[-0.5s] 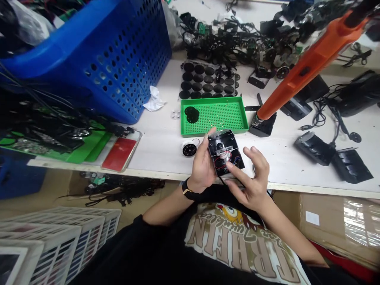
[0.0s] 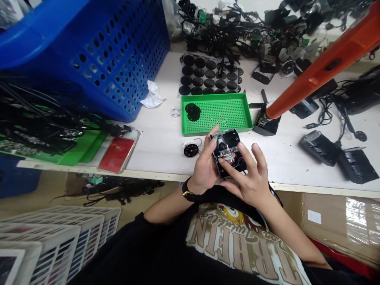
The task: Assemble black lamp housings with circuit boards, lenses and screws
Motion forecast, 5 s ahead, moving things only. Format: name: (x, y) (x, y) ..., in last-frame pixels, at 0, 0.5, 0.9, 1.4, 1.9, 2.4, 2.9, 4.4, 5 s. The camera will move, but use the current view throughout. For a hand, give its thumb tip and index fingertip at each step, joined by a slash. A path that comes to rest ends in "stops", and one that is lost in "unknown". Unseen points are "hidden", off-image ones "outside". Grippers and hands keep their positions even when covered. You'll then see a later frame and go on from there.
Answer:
black housing half with circuit board: (229, 153) (231, 157) (231, 159) (233, 162) (234, 159) (234, 162) (236, 163) (225, 152) (220, 158)
black curved housing cover: (304, 107) (304, 107) (304, 107) (304, 107) (304, 107) (304, 107) (304, 107) (333, 109) (245, 155)
black cable: (275, 196) (278, 197) (262, 187) (261, 189) (260, 192) (272, 173) (274, 174) (267, 192) hidden
left hand: (217, 137)/(220, 124) (237, 164)/(220, 128) (239, 168)/(219, 128) (241, 171)/(225, 133) (242, 167)/(227, 132) (242, 173)/(226, 133) (244, 174)/(228, 134) (225, 158)/(213, 125) (199, 146)/(213, 127)
right hand: (218, 184)/(220, 162) (231, 184)/(226, 175) (260, 168)/(270, 145) (228, 165)/(235, 141) (245, 166)/(248, 139) (236, 164)/(238, 141) (239, 165)/(239, 141) (318, 122)/(345, 113) (235, 174)/(261, 145)

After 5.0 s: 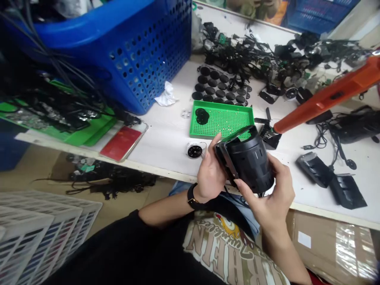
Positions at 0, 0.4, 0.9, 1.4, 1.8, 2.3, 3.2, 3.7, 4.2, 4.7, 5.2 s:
black housing half with circuit board: (224, 161) (220, 161) (217, 159) (215, 162) (214, 163) (215, 162) (213, 163) (221, 158) stops
black curved housing cover: (249, 161) (238, 160) (235, 162) (233, 161) (233, 161) (234, 160) (229, 159) (225, 153) (224, 152) stops
black cable: hidden hidden hidden hidden hidden hidden (266, 180) (269, 185) (269, 189) (267, 185) (262, 181)
left hand: (207, 145)/(221, 132) (205, 150)/(222, 133) (220, 164)/(220, 135) (241, 176)/(220, 136) (242, 177)/(220, 138) (243, 175)/(219, 136) (240, 173)/(217, 138) (226, 152)/(221, 142) (230, 151)/(224, 141) (224, 146)/(227, 141) (226, 153)/(227, 141)
right hand: (237, 178)/(264, 154) (230, 178)/(255, 154) (228, 180)/(250, 155) (228, 180)/(249, 155) (231, 181)/(249, 156) (231, 178)/(248, 154) (226, 179)/(245, 152) (222, 175)/(243, 152) (219, 175)/(242, 151) (227, 177)/(245, 159) (244, 171)/(238, 176)

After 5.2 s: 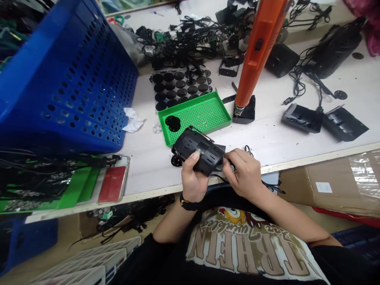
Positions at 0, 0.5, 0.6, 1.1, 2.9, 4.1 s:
black housing half with circuit board: (197, 156) (204, 155) (203, 159) (210, 160) (215, 143) (215, 160)
black curved housing cover: (199, 151) (207, 151) (205, 155) (213, 156) (217, 140) (214, 158)
black cable: (247, 158) (258, 156) (256, 156) (255, 157) (250, 168) (228, 176)
left hand: (198, 150)/(198, 137) (204, 152)/(205, 139) (207, 158)/(206, 140) (216, 162)/(211, 143) unknown
right hand: (226, 158)/(224, 165) (226, 158)/(230, 157) (223, 164)/(224, 157) (223, 173)/(228, 165) (229, 129)/(232, 130) (214, 156)/(208, 139)

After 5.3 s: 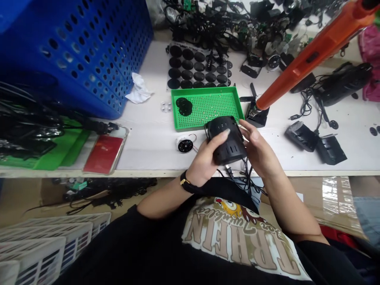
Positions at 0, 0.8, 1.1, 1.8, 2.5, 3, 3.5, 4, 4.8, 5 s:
black housing half with circuit board: (226, 145) (224, 145) (222, 146) (225, 147) (232, 156) (229, 143) (221, 145) (225, 153) (247, 159) (246, 148)
black curved housing cover: (226, 140) (226, 140) (223, 143) (226, 140) (234, 147) (231, 137) (223, 140) (227, 150) (248, 157) (249, 149)
black cable: (247, 178) (255, 194) (254, 193) (246, 192) (259, 188) (261, 188) (254, 183) (262, 159) (261, 191) (252, 189)
left hand: (229, 131)/(233, 130) (227, 128)/(229, 128) (225, 130)/(228, 131) (230, 151)/(208, 109) (229, 166)/(230, 137) (233, 147)/(226, 123) (227, 146)/(225, 136) (232, 166)/(226, 143) (252, 181)/(234, 133) (249, 175)/(231, 147)
right hand: (250, 131)/(236, 123) (232, 160)/(239, 145) (228, 163)/(221, 153) (235, 160)/(241, 140) (235, 168)/(247, 147) (227, 156)/(236, 147) (249, 151)/(244, 133) (241, 168)/(230, 140) (258, 155)/(242, 136) (262, 147)/(247, 128)

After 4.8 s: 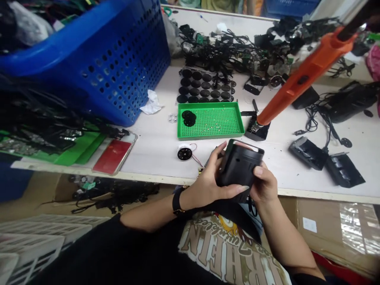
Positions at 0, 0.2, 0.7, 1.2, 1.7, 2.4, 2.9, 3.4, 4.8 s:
black housing half with circuit board: (240, 170) (240, 159) (238, 160) (236, 153) (235, 153) (220, 155) (216, 154) (218, 156) (216, 163)
black curved housing cover: (241, 169) (243, 161) (241, 162) (239, 155) (238, 153) (222, 152) (218, 151) (219, 153) (217, 161)
black cable: (252, 206) (245, 204) (235, 204) (238, 203) (240, 203) (249, 200) (229, 190) hidden (246, 197)
left hand: (243, 194)/(229, 143) (240, 187)/(226, 157) (234, 185)/(225, 156) (228, 174)/(223, 151) (227, 171)/(221, 156) (218, 140)/(215, 135) (212, 136)/(212, 132) (223, 139)/(219, 137) (216, 160)/(212, 139)
right hand: (250, 167)/(238, 148) (256, 158)/(243, 139) (248, 164)/(243, 140) (232, 165)/(230, 145) (231, 162)/(231, 144) (228, 163)/(233, 144) (220, 168)/(220, 155) (217, 173)/(219, 164) (227, 178)/(227, 159)

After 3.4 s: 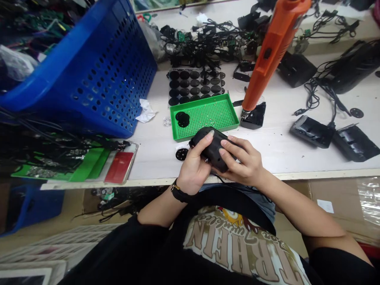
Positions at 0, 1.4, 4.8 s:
black housing half with circuit board: (211, 151) (202, 158) outside
black curved housing cover: (213, 148) (203, 156) outside
black cable: hidden (242, 187) outside
left hand: (212, 133)/(210, 132) (207, 156)/(204, 136) (307, 209)/(316, 189)
right hand: (214, 167)/(214, 159) (220, 171)/(222, 153) outside

